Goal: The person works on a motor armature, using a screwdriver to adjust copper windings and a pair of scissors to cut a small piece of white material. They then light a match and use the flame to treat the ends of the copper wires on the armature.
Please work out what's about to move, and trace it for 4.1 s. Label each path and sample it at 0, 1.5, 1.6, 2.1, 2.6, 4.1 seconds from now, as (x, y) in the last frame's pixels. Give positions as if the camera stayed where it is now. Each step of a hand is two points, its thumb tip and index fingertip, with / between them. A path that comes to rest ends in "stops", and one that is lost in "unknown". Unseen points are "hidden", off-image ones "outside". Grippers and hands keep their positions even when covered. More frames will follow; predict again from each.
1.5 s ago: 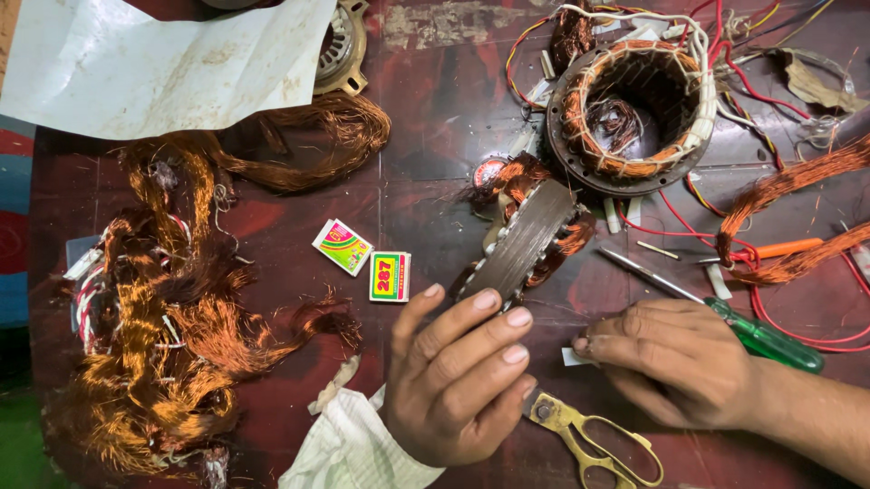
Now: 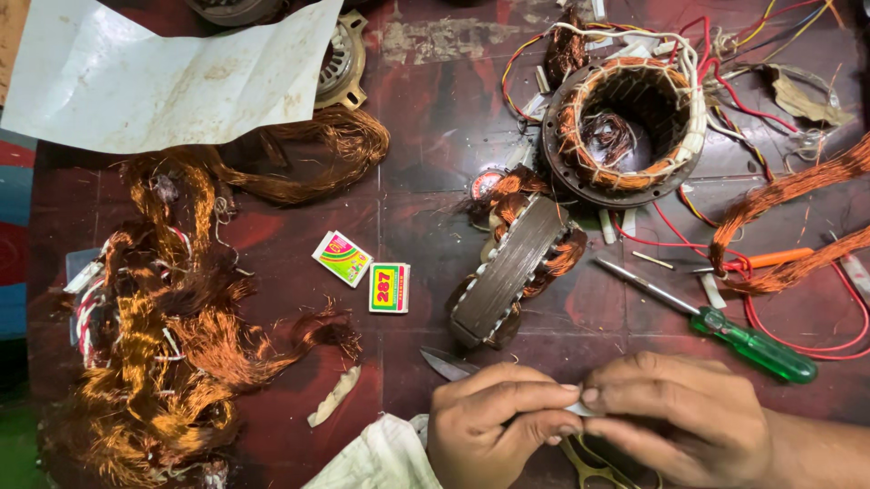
small piece of white insulation paper: (580, 406) (577, 393) (573, 389) (573, 386) (586, 403) (581, 408)
left hand: (573, 419)/(569, 393) (572, 396)/(565, 379) (571, 396)/(563, 373) (565, 396)/(556, 377) (572, 406)/(575, 394) (566, 407)/(580, 391)
right hand: (600, 427)/(602, 394) (592, 411)/(602, 379) (593, 409)/(601, 378) (593, 405)/(597, 368) (602, 397)/(601, 390) (604, 400)/(616, 349)

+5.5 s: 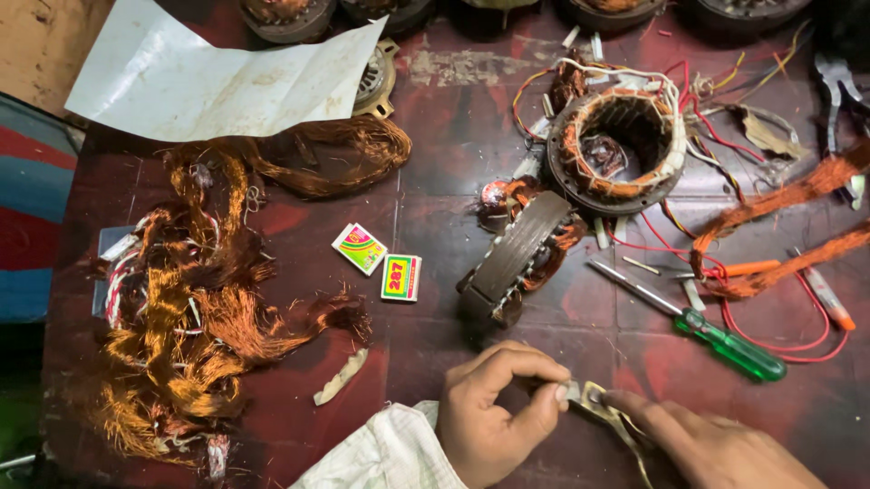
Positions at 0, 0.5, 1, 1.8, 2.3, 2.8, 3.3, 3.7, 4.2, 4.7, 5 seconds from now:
brass-handled scissors: (593, 399) (701, 438) (638, 416) (643, 418) (633, 415) (632, 417) (633, 418) (630, 420) (644, 413) (628, 407) (629, 406)
small piece of white insulation paper: (568, 391) (589, 374) (570, 346) (569, 361) (575, 363) (575, 364) (572, 364) (571, 367) (555, 369) (562, 355) (575, 373)
left hand: (556, 387)/(554, 372) (571, 375)/(577, 357) (556, 349)/(560, 333) (552, 366)/(558, 349) (555, 368)/(558, 350) (556, 369)/(561, 353) (557, 367)/(559, 354) (556, 368)/(556, 354) (548, 381)/(534, 373) (550, 364)/(541, 318) (559, 371)/(563, 360)
right hand: (654, 462)/(629, 397) (654, 458)/(629, 412) (628, 451)/(617, 413) (635, 449)/(627, 410) (633, 462)/(626, 396) (636, 451)/(631, 403) (634, 457)/(632, 398) (610, 469)/(618, 389) (627, 442)/(623, 399) (619, 451)/(609, 397) (620, 446)/(614, 395)

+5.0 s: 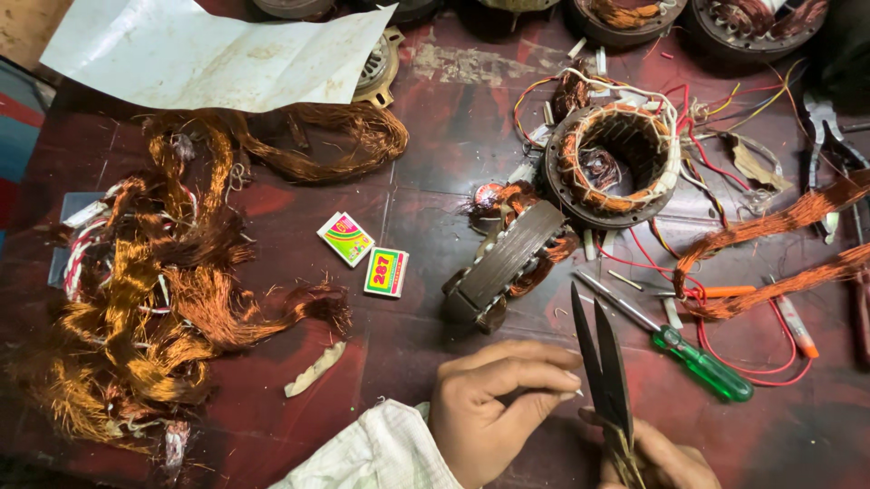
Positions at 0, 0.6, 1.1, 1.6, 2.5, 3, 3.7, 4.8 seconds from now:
brass-handled scissors: (616, 427) (611, 434) (610, 423) (613, 434) (607, 424) (609, 427) (672, 343) (645, 335)
small piece of white insulation paper: (576, 393) (572, 377) (594, 340) (596, 374) (584, 366) (587, 371) (558, 381) (507, 353)
left hand: (560, 389)/(566, 378) (566, 389)/(563, 362) (585, 354)/(585, 329) (586, 381)/(582, 352) (576, 377)/(570, 348) (577, 383)/(571, 353) (553, 390)/(554, 354) (506, 373)/(480, 346)
right hand: (605, 467)/(602, 415) (603, 471)/(595, 411) (604, 465)/(596, 410) (618, 460)/(597, 418) (601, 483)/(595, 406) (594, 485)/(592, 407) (657, 416)/(686, 330) (654, 402)/(675, 346)

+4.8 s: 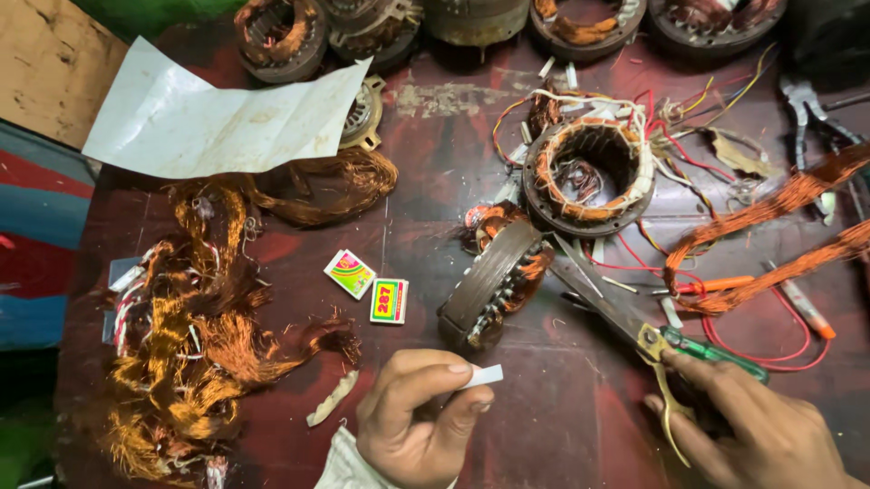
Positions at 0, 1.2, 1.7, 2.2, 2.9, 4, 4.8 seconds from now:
small grey motor stator with copper windings: (493, 281) (493, 281) (493, 281) (469, 321) (520, 370) stops
small piece of white insulation paper: (484, 375) (565, 398) (568, 392) (561, 372) hidden hidden hidden
left hand: (486, 395)/(456, 371) (553, 412)/(543, 388) (460, 371)/(408, 322) (501, 362)/(431, 273) (538, 418)/(495, 327) (519, 398)/(492, 325) (513, 398)/(490, 326)
right hand: (667, 409)/(680, 348) (579, 418)/(590, 380) (597, 410)/(599, 377) (585, 389)/(587, 366) (566, 386)/(569, 364) (556, 406)/(565, 379) (564, 393)/(555, 370)

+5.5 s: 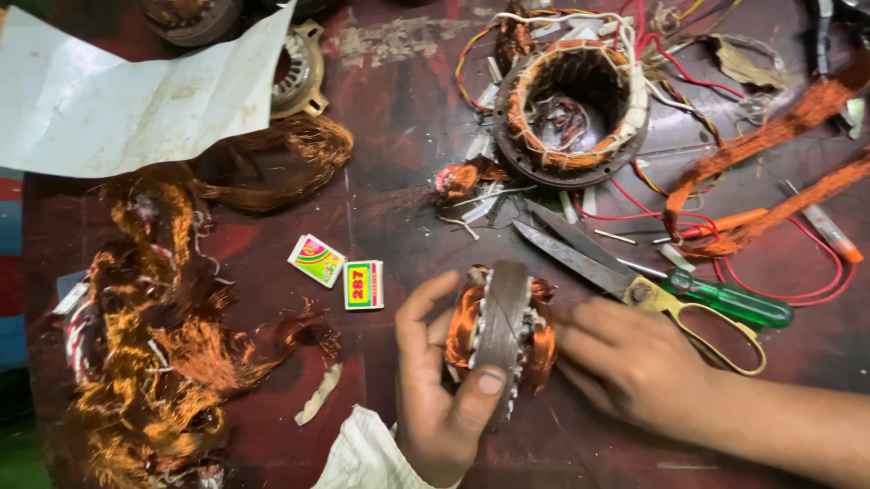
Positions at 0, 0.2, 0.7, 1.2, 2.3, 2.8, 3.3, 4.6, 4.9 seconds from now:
small grey motor stator with copper windings: (502, 340) (504, 334) (495, 341) (495, 331) (481, 353) (490, 375) (496, 367) (451, 388) (438, 377)
left hand: (495, 370)/(452, 276) (509, 388)/(465, 280) (519, 428)/(481, 325) (502, 407)/(476, 319) (470, 332)/(465, 313) (458, 332)/(475, 289) (484, 352)/(492, 291) (470, 354)/(461, 301) (455, 330)/(456, 299)
right hand: (556, 362)/(554, 337) (573, 377)/(549, 342) (578, 384)/(543, 340) (569, 375)/(536, 337) (563, 387)/(537, 346) (555, 390)/(540, 364) (565, 413)/(547, 387) (569, 463)/(503, 426) (562, 425)/(521, 368)

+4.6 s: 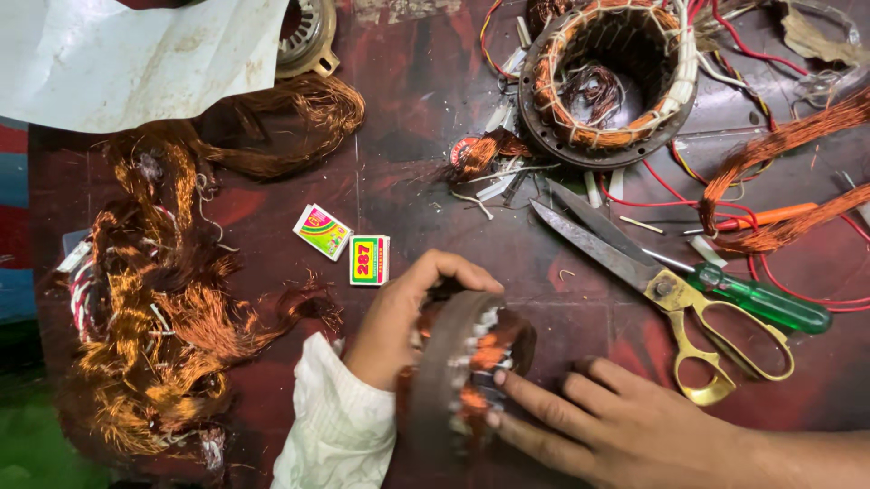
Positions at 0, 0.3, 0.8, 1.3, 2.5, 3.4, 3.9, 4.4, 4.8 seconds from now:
small grey motor stator with copper windings: (459, 376) (449, 363) (462, 353) (523, 317) (465, 368) (463, 363) (516, 348) (524, 325) (517, 316)
left hand: (481, 339)/(475, 283) (467, 314)/(469, 281) (474, 324)/(477, 261) (472, 322)/(468, 253) (468, 335)/(488, 289) (480, 328)/(486, 284) (499, 310)/(498, 245) (433, 276)/(452, 249) (440, 282)/(447, 244)
right hand: (579, 455)/(512, 413) (575, 419)/(535, 357) (562, 385)/(555, 356) (591, 370)/(570, 327) (574, 351)/(583, 336) (544, 435)/(508, 384) (602, 400)/(555, 351) (611, 388)/(558, 337) (604, 389)/(546, 335)

